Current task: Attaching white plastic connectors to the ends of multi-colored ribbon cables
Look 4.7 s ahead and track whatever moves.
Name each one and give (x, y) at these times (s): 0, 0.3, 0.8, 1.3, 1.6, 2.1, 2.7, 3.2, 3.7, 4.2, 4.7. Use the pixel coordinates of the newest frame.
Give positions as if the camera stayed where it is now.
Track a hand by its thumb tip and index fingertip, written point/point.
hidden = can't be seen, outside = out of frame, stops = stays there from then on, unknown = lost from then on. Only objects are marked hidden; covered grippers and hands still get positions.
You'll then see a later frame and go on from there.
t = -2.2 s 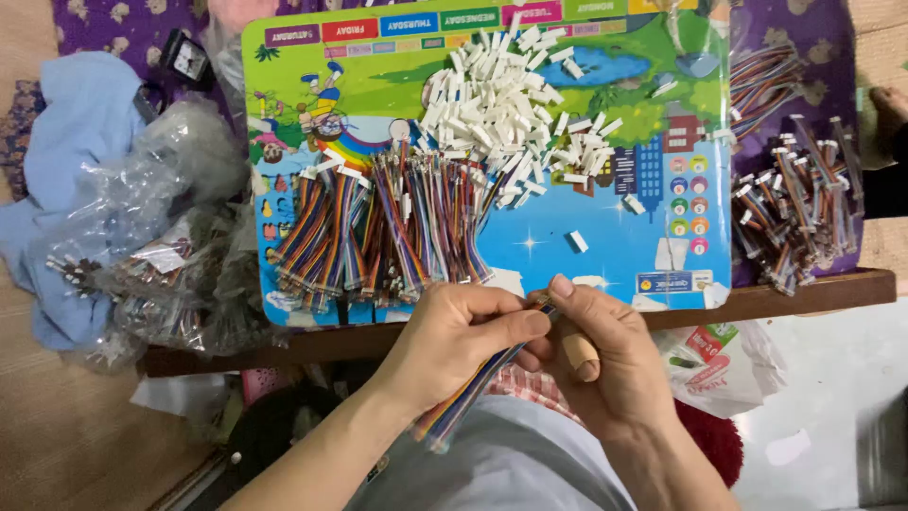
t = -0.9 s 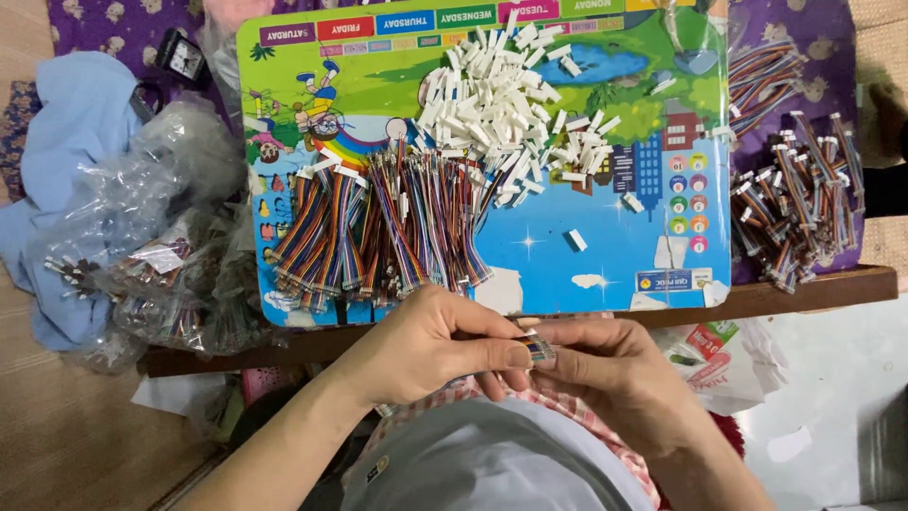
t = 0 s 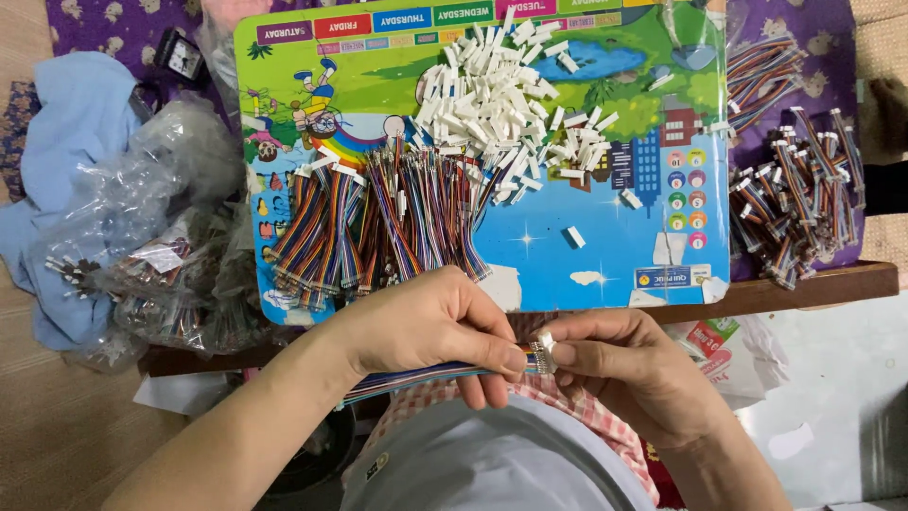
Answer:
multi-colored ribbon cable: (443, 372) (440, 373) (452, 371) (453, 373) (446, 372) (440, 369) (442, 369) (447, 363) (480, 341) (469, 330) hidden
white plastic connector: (546, 342) (542, 340) (547, 340) (548, 335) (547, 337) (548, 342) (543, 336) (539, 339) (537, 330) (514, 318) hidden
left hand: (516, 369)/(515, 382) (514, 372)/(508, 385) (526, 365)/(527, 378) (526, 365)/(526, 377) (524, 366)/(521, 378) (522, 363)/(514, 380) (518, 365)/(509, 378) (510, 357)/(517, 372) (519, 355)/(510, 373) (493, 344)/(486, 360) (362, 212)/(359, 198)
right hand: (567, 355)/(549, 339) (559, 351)/(544, 339) (559, 344)/(544, 346) (564, 337)/(554, 341) (567, 343)/(549, 340) (569, 350)/(554, 334) (560, 349)/(543, 338) (551, 354)/(542, 337) (550, 346)/(541, 334) (523, 332)/(510, 327) (458, 273)/(466, 269)

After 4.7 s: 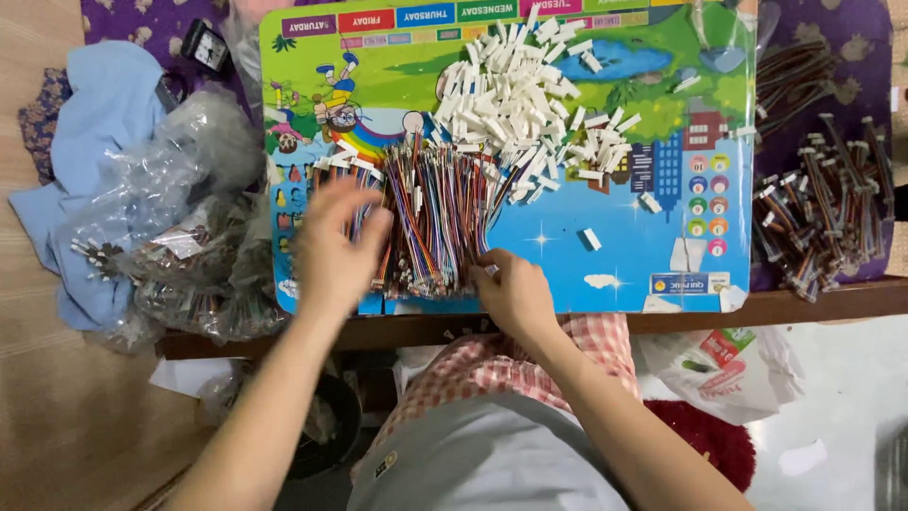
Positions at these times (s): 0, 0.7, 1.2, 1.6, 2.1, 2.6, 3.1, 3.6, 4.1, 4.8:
multi-colored ribbon cable: (480, 227) (552, 256) (525, 271) (524, 356) (516, 381) (503, 367) (497, 360) (491, 357) (478, 377) (473, 369)
white plastic connector: hidden hidden hidden hidden hidden hidden hidden (553, 317) (563, 343) (575, 343)
left hand: (381, 212)/(378, 198) (557, 311)/(537, 313) (523, 233)/(541, 225) (583, 315)/(584, 324) (572, 338)/(590, 324) (568, 324)/(572, 336) (560, 326)/(564, 327) (548, 346)/(554, 359) (550, 375)/(554, 386) (549, 365)/(547, 379)
right hand: (473, 275)/(480, 271) (565, 339)/(564, 377) (544, 368)/(546, 391) (637, 282)/(603, 310) (615, 280)/(613, 363) (608, 295)/(554, 303) (593, 302)/(545, 300) (586, 337)/(564, 303) (579, 370)/(559, 342) (598, 356)/(574, 331)

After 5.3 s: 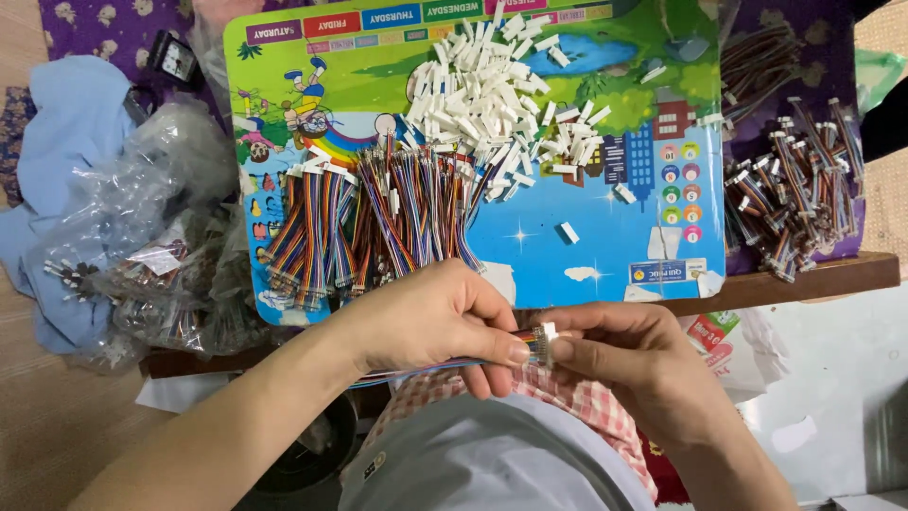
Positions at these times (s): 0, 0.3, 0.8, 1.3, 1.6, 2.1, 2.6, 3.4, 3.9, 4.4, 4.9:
multi-colored ribbon cable: (445, 365) (443, 363) (448, 360) (435, 368) (437, 369) (428, 383) (429, 385) (472, 334) (471, 340) (480, 329) (296, 231)
white plastic connector: (549, 334) (548, 333) (541, 342) (535, 351) (541, 349) (539, 351) (538, 337) (529, 329) (524, 329) (515, 316) hidden
left hand: (519, 357)/(511, 373) (515, 363)/(509, 371) (502, 355)/(509, 369) (494, 359)/(492, 371) (496, 346)/(494, 357) (488, 362)/(482, 363) (497, 350)/(494, 364) (496, 338)/(478, 356) (488, 319)/(486, 327) (486, 309)/(478, 318) (304, 195)/(299, 188)
right hand: (563, 352)/(546, 328) (558, 350)/(547, 340) (546, 357)/(537, 341) (543, 367)/(537, 350) (549, 359)/(537, 346) (550, 361)/(536, 348) (546, 351)/(532, 336) (534, 344)/(529, 332) (531, 339)/(523, 331) (519, 332)/(508, 320) (556, 140)/(606, 94)

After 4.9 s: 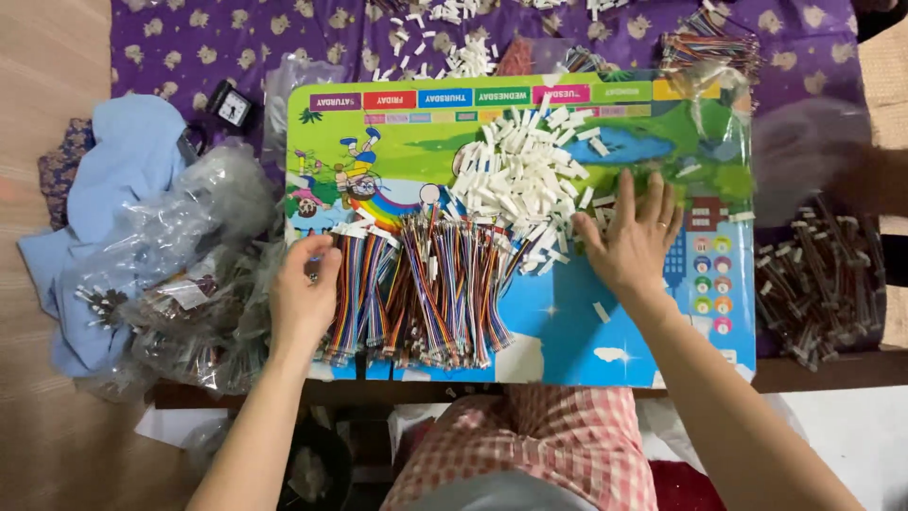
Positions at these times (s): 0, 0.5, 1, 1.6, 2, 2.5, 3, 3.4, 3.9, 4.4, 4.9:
multi-colored ribbon cable: hidden (420, 295) (405, 298) (429, 315) (453, 326) (435, 357) (439, 374) (445, 373) (456, 379) (456, 375) (454, 371)
handful of white plastic connectors: (606, 216) (594, 224) (641, 226) (703, 229) (665, 203) (644, 219) hidden hidden hidden hidden hidden
left hand: (335, 251)/(329, 241) (445, 310)/(415, 320) (404, 302)/(402, 327) (421, 320)/(431, 318) (446, 335)/(455, 327) (432, 363)/(446, 375) (440, 383)/(453, 400) (443, 381)/(454, 397) (455, 387)/(462, 409) (457, 383)/(467, 402) (451, 378)/(461, 398)
right hand: (577, 212)/(625, 173) (572, 213)/(582, 207) (578, 211)/(589, 214) (727, 178)/(702, 196) (608, 195)/(604, 187) (599, 196)/(613, 128) (533, 275)/(541, 222) (547, 251)/(545, 228) (552, 255)/(551, 245) (546, 256)/(554, 255) (555, 252)/(563, 252)

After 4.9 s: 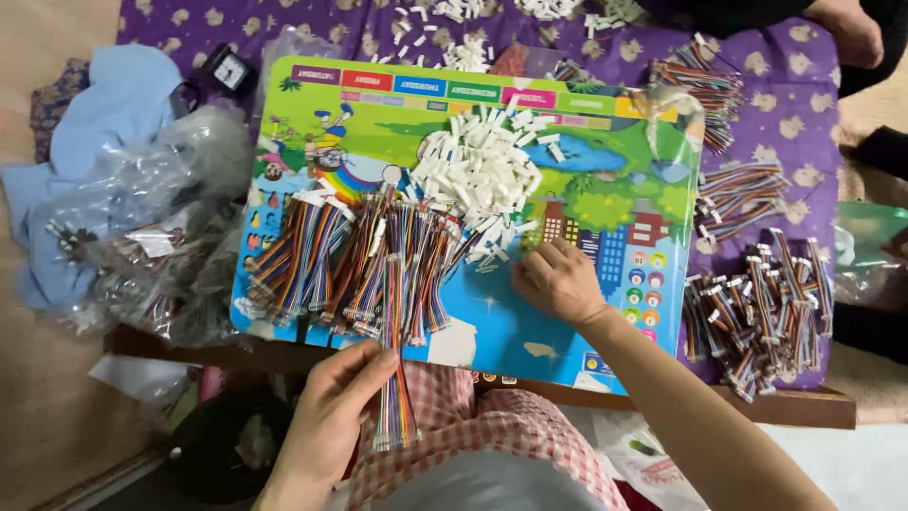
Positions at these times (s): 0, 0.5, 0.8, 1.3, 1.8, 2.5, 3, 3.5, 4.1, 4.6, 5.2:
multi-colored ribbon cable: (393, 352) (388, 344) (390, 343) (399, 332) (422, 309) (451, 290) (446, 292) (433, 336) (451, 409) (448, 419) (444, 429)
handful of white plastic connectors: hidden hidden hidden hidden (550, 238) (527, 361) (518, 381) (509, 401) (553, 358) (537, 382) (532, 386)
left hand: (388, 358)/(394, 378) (384, 351)/(393, 364) (385, 350)/(392, 362) (399, 342)/(414, 351) (422, 335)/(436, 344) (428, 328)/(476, 333) (475, 346)/(483, 342) (408, 261)/(434, 268) (483, 367)/(484, 379) (478, 376)/(481, 383) (481, 378)/(488, 387)
right hand: (519, 261)/(526, 262) (508, 269)/(525, 275) (506, 263)/(525, 268) (561, 187)/(551, 210) (548, 204)/(534, 196) (482, 361)/(497, 376) (475, 378)/(469, 382) (464, 414)/(457, 422) (510, 328)/(487, 351) (509, 328)/(517, 369) (496, 333)/(515, 379)

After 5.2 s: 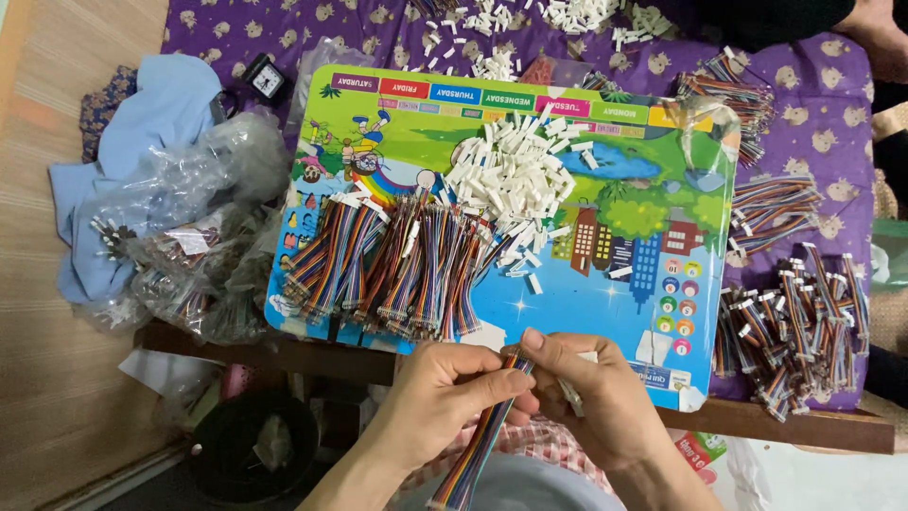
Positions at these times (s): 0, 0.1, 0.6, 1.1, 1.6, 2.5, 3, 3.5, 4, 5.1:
multi-colored ribbon cable: (482, 433) (481, 431) (472, 429) (474, 415) (482, 364) (488, 369) (496, 419) (471, 390) (482, 400) (452, 396)
handful of white plastic connectors: (572, 393) (570, 390) (569, 402) (570, 397) (547, 415) (551, 434) (604, 354) (576, 360) (560, 370) (554, 395)
left hand: (522, 383)/(527, 393) (519, 382)/(524, 390) (519, 379)/(525, 391) (516, 369)/(526, 378) (488, 307)/(504, 304) (491, 310)/(506, 310) (538, 375)/(545, 383) (512, 358)/(522, 362) (538, 401)/(543, 409) (512, 392)/(509, 402)
right hand: (535, 338)/(554, 385) (533, 342)/(542, 379) (541, 337)/(554, 382) (556, 323)/(544, 375) (500, 418)/(488, 423) (496, 453)/(498, 463) (546, 340)/(525, 352) (578, 334)/(526, 307) (543, 321)/(529, 322) (555, 375)/(527, 362)

